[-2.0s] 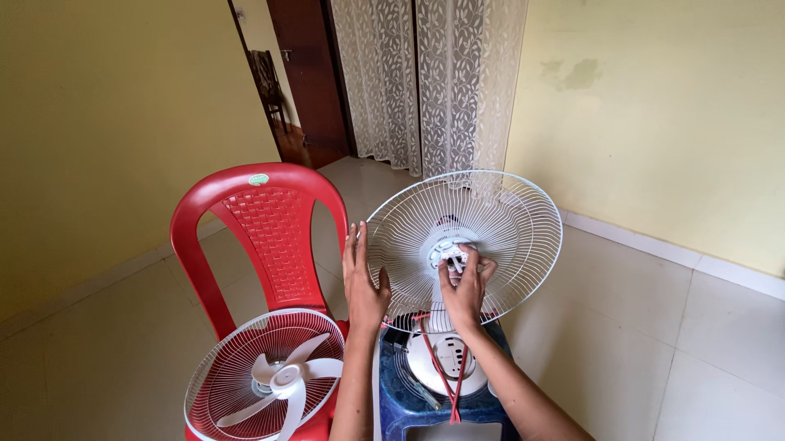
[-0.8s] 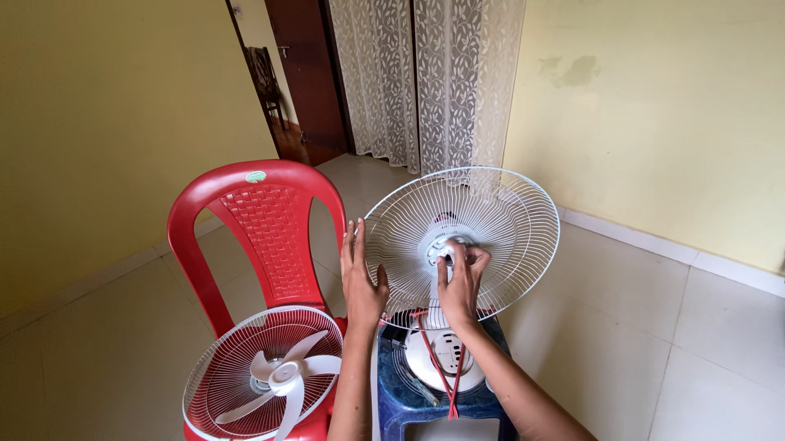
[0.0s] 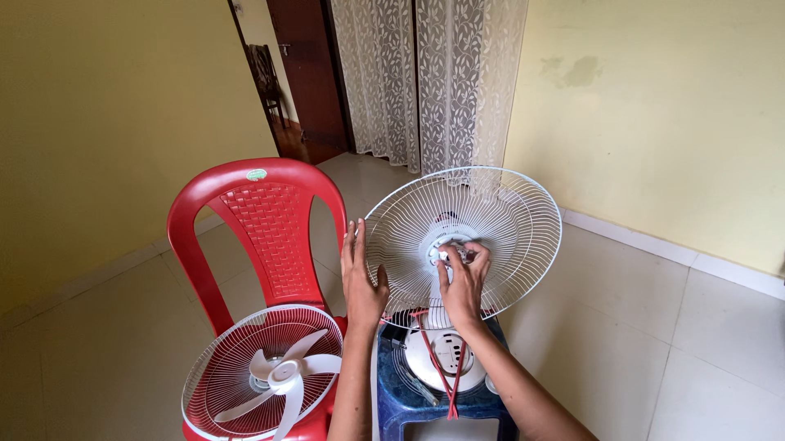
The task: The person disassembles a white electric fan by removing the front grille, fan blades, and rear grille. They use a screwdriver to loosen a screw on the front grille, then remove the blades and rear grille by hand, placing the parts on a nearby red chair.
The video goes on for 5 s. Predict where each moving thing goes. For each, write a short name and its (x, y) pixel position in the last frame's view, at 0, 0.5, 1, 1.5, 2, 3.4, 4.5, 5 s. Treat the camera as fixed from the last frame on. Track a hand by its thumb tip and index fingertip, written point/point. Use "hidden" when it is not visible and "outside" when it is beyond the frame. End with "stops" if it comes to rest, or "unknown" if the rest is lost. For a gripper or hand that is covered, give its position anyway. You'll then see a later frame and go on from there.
white wire rear fan grille: (457, 246) (457, 246) (458, 245) (453, 246) (457, 246) (453, 248) (293, 385) (274, 383)
white plastic grille lock nut: (453, 255) (453, 256) (452, 256) (454, 272) (457, 256) (405, 390) stops
left hand: (380, 269)/(359, 218) (379, 270)/(358, 218) (379, 274)/(359, 220) (383, 275)/(347, 226) (384, 275)/(354, 222) (377, 309)/(340, 271) outside outside
right hand: (439, 263)/(445, 247) (444, 267)/(458, 242) (446, 266)/(455, 247) (434, 288)/(451, 279) (445, 258)/(459, 265) (519, 294)/(531, 278) (382, 371)/(382, 348) (349, 377)/(355, 339)

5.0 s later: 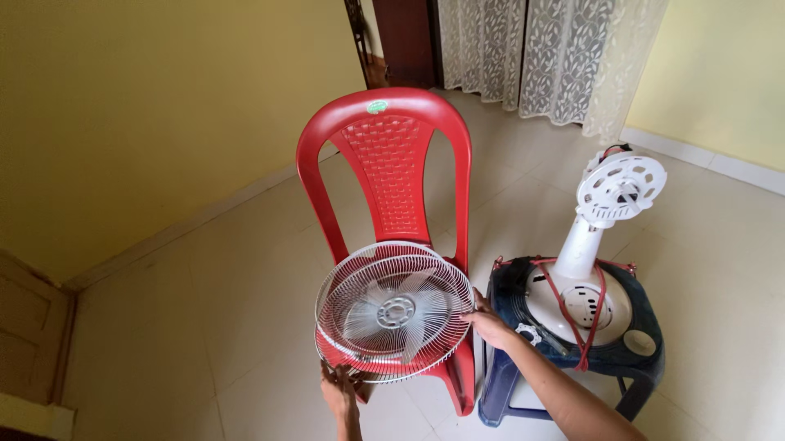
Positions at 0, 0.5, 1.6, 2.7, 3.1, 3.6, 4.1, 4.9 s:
left hand: (338, 364)/(320, 354) (352, 354)/(324, 354) (578, 197)/(587, 164) (586, 196)/(580, 165) (584, 194)/(579, 164) (588, 195)/(577, 167) (587, 194)/(580, 166) (580, 208)/(582, 164)
right hand: (460, 317)/(463, 282) (490, 315)/(487, 301) (623, 198)/(617, 160) (621, 188)/(620, 166) (614, 186)/(616, 165) (616, 182)/(618, 167) (611, 183)/(618, 165) (616, 198)/(618, 159)

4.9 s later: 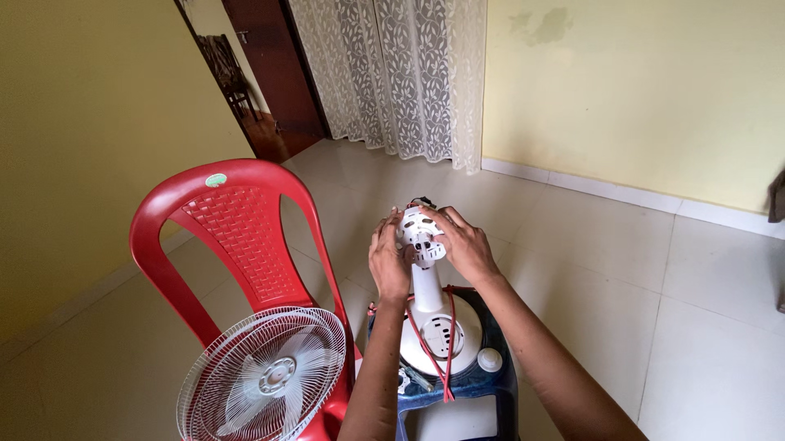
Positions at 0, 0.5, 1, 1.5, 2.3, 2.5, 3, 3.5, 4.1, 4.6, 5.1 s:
left hand: (411, 251)/(399, 214) (412, 232)/(398, 214) (411, 232)/(399, 214) (391, 232)/(399, 215) (392, 258)/(401, 214) (393, 259)/(401, 215) (426, 262)/(399, 215) (426, 260)/(400, 216) (418, 264)/(390, 219) (382, 335)/(383, 331) (434, 343)/(452, 330)
right hand: (435, 238)/(424, 206) (425, 227)/(424, 210) (422, 225)/(426, 212) (450, 223)/(427, 208) (418, 214)/(424, 211) (429, 212)/(428, 208) (446, 231)/(424, 205) (460, 240)/(431, 206) (459, 252)/(446, 218) (481, 308)/(477, 302) (431, 339)/(406, 320)

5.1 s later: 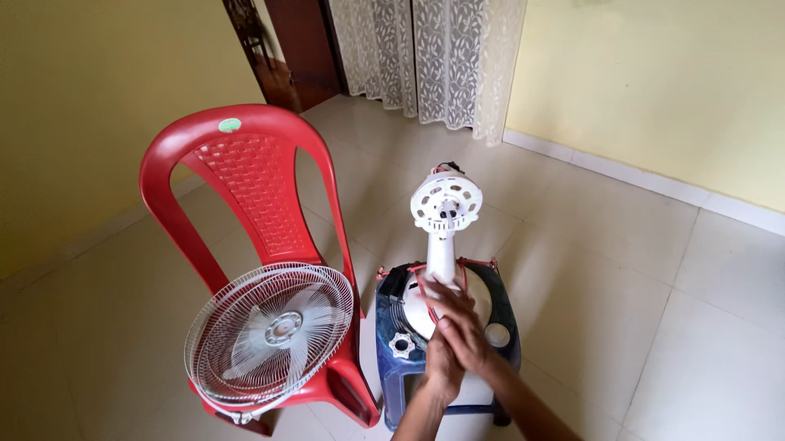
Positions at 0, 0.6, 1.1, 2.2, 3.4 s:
white wire rear fan grille: (277, 328) (277, 328) (282, 332) (338, 284) (446, 215)
left hand: (440, 317)/(459, 305) (307, 363)/(281, 378) (295, 375)/(284, 375) (229, 398)/(226, 379) (351, 249)/(319, 219)
right hand: (442, 315)/(417, 294) (435, 340)/(428, 326) (420, 360)/(414, 352) (471, 251)/(445, 247) (545, 220)/(548, 211)

